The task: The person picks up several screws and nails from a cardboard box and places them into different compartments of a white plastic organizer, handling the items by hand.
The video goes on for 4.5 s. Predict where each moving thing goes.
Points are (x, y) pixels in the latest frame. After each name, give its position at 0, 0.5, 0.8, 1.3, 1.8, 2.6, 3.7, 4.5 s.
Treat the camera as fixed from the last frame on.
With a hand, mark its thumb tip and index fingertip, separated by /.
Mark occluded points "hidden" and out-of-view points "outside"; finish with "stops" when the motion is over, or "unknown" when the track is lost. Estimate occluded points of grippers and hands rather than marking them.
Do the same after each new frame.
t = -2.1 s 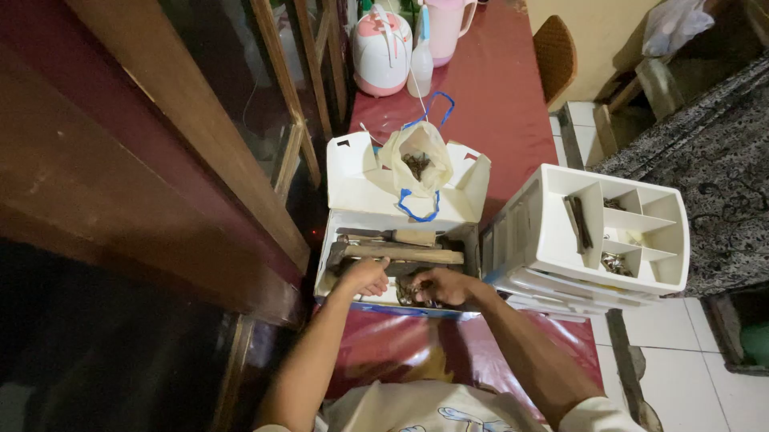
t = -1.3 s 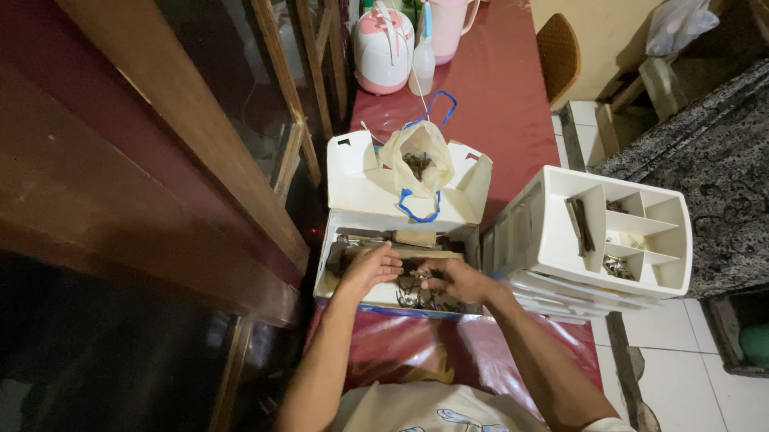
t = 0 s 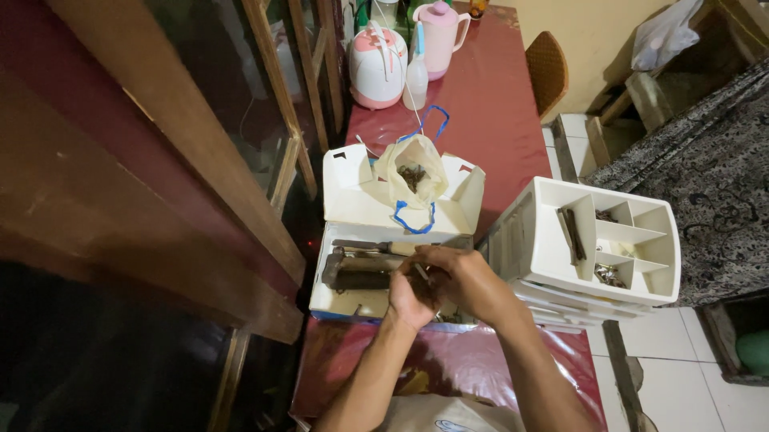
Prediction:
handful of rusty screws and nails: (423, 282) (423, 288) (427, 289) (425, 280) (432, 273) (436, 271) (449, 280) (445, 282)
gray wall plug: (422, 272) (427, 279) (431, 278) (425, 265) (434, 256) (438, 254) (460, 256) (644, 214)
left hand: (417, 251)/(430, 254) (423, 252)/(440, 262) (424, 247)/(447, 260) (419, 245)/(442, 249) (427, 235)/(454, 232) (432, 236)/(460, 228) (443, 243)/(468, 246) (444, 243)/(478, 241)
right hand: (433, 278)/(418, 253) (444, 247)/(428, 248) (448, 253)/(441, 255) (582, 235)/(581, 226) (579, 241)/(593, 229) (528, 252)/(523, 246) (464, 268)/(465, 249) (651, 222)/(663, 220)

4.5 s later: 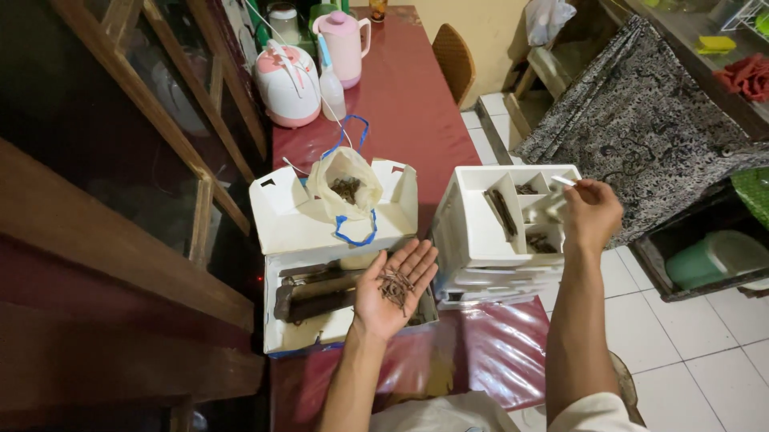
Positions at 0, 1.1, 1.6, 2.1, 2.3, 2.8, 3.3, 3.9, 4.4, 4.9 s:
handful of rusty screws and nails: (393, 289) (389, 281) (388, 280) (390, 281) (388, 281) (381, 284) (355, 280) (368, 282) (379, 285) (387, 282)
long thin nail: hidden hidden hidden hidden hidden (394, 291) (375, 288) (396, 278) (428, 263) hidden
left hand: (384, 250)/(415, 242) (371, 247)/(400, 224) (369, 246)/(395, 223) (367, 251)/(391, 226) (364, 252)/(390, 227) (356, 256)/(378, 232) (325, 256)/(344, 226) (340, 257)/(359, 227) (354, 256)/(373, 228) (365, 251)/(384, 225)
right hand: (569, 187)/(579, 183) (429, 271)/(426, 259) (544, 244)/(550, 238) (414, 309)/(418, 286) (408, 299)/(407, 281) (425, 253)/(425, 251) (382, 222)/(382, 214) (408, 279)/(407, 282) (441, 266)/(443, 260) (550, 197)/(552, 197)

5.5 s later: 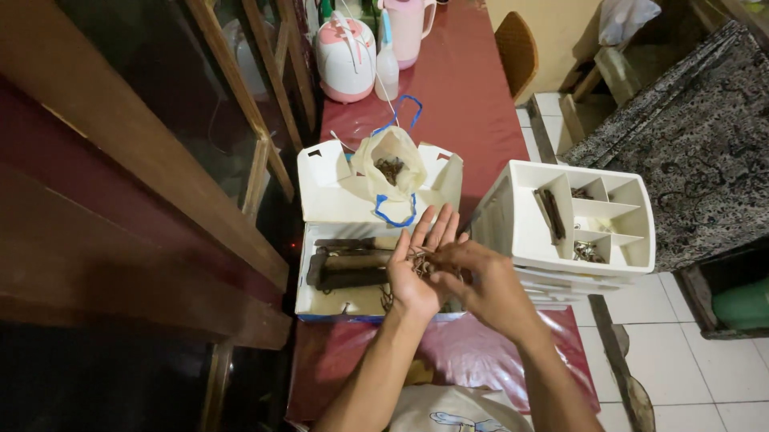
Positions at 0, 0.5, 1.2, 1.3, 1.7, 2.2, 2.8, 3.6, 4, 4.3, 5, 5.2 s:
handful of rusty screws and nails: (422, 264) (431, 264) (429, 262) (431, 260) (436, 262) (432, 263) (436, 266) (429, 270) (430, 268) (435, 263) (413, 264) (398, 263)
short silver bolt: hidden hidden hidden hidden (441, 270) (437, 270) (442, 272) (431, 275) (432, 274) (438, 270) (418, 271) (404, 268)
left hand: (402, 230)/(432, 208) (415, 236)/(444, 216) (415, 233)/(439, 216) (417, 231)/(443, 214) (421, 231)/(449, 211) (421, 232)/(453, 213) (426, 233)/(460, 217) (416, 237)/(442, 222) (416, 235)/(444, 219) (419, 230)/(450, 211) (397, 238)/(420, 217) (379, 233)/(403, 209)
right hand: (440, 277)/(438, 260) (453, 254)/(448, 267) (603, 245)/(607, 238) (601, 247)/(607, 243) (493, 257)/(487, 249) (454, 269)/(460, 262) (456, 271)/(454, 259) (568, 203)/(569, 204) (578, 189)/(592, 182) (475, 261)/(469, 249) (437, 178)/(441, 176) (411, 160)/(417, 148)

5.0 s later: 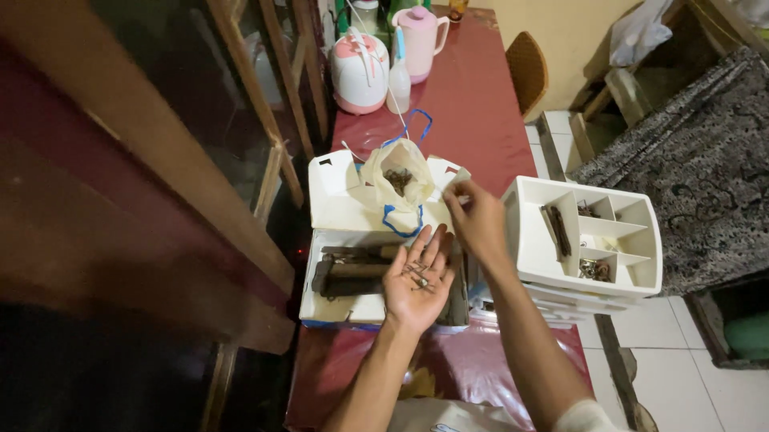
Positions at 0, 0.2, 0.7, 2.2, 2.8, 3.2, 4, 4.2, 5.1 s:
handful of rusty screws and nails: (418, 276) (404, 274) (414, 271) (415, 273) (434, 270) (452, 269) (440, 273) (440, 274) (434, 274)
short silver bolt: (423, 283) (409, 280) (417, 276) (419, 277) (444, 262) (461, 261) hidden hidden hidden
left hand: (404, 249)/(428, 231) (387, 244)/(412, 222) (397, 240)/(427, 216) (383, 236)/(431, 214) (416, 240)/(456, 220) (444, 245)/(486, 229) (420, 240)/(458, 223) (419, 240)/(459, 223) (410, 240)/(451, 220)
right hand: (447, 193)/(452, 191) (422, 174)/(429, 163) (420, 270)/(412, 255) (436, 270)/(432, 258) (456, 270)/(457, 262) (474, 267)/(472, 262) (583, 266)/(589, 259) (500, 262)/(500, 244) (449, 271)/(452, 259)

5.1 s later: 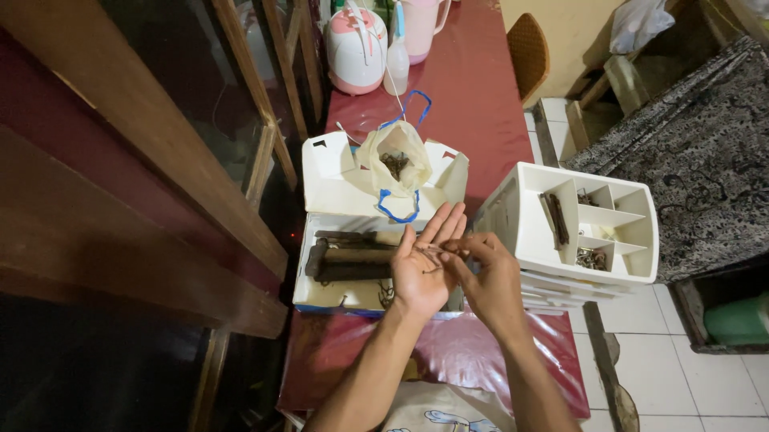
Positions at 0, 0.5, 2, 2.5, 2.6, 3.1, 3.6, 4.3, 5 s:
left hand: (407, 224)/(449, 203) (415, 225)/(458, 210) (363, 228)/(403, 211) (368, 254)/(377, 252) (377, 267)/(384, 271) (384, 293)/(383, 294) (357, 283)/(355, 287) (368, 297)/(369, 296) (355, 285)/(355, 286)
right hand: (447, 255)/(450, 243) (441, 265)/(444, 247) (429, 214)/(423, 209) (422, 275)/(421, 274) (426, 291)/(429, 293) (411, 299)/(415, 300) (385, 306)/(400, 293) (394, 297)/(391, 286) (384, 300)/(385, 284)

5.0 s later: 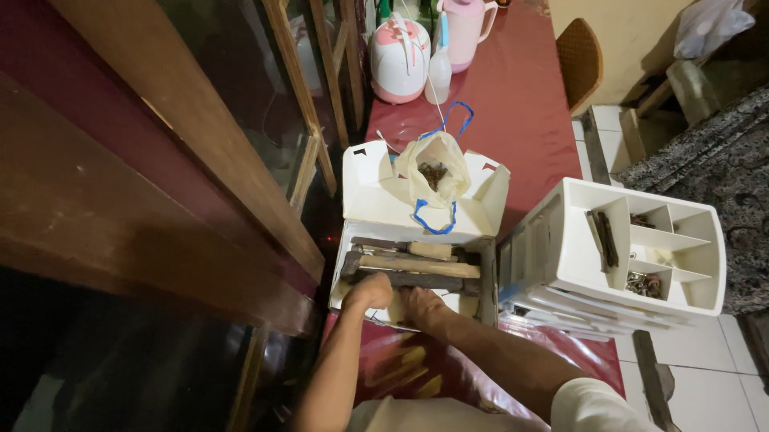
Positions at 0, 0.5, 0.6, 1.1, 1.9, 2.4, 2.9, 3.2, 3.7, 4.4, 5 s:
bunch of rusty nails: hidden (403, 312) (403, 313) (404, 312) (409, 305) (407, 280) (361, 270) (367, 270) (374, 269) (379, 271) (385, 275)
left hand: (382, 296)/(382, 297) (383, 300)/(382, 303) (383, 300)/(383, 305) (386, 297)/(386, 298) (383, 284)/(391, 285) (399, 261)/(415, 269) (356, 251)/(372, 251) (362, 250)/(377, 252) (371, 249)/(388, 252) (374, 249)/(392, 253) (381, 251)/(398, 256)
right hand: (411, 312)/(412, 296) (411, 317)/(413, 306) (411, 316)/(414, 307) (417, 308)/(415, 302) (414, 320)/(415, 311) (406, 291)/(400, 277) (409, 294)/(399, 290) (406, 309)/(399, 306) (420, 310)/(419, 310) (416, 328)/(412, 323) (421, 332)/(414, 323)

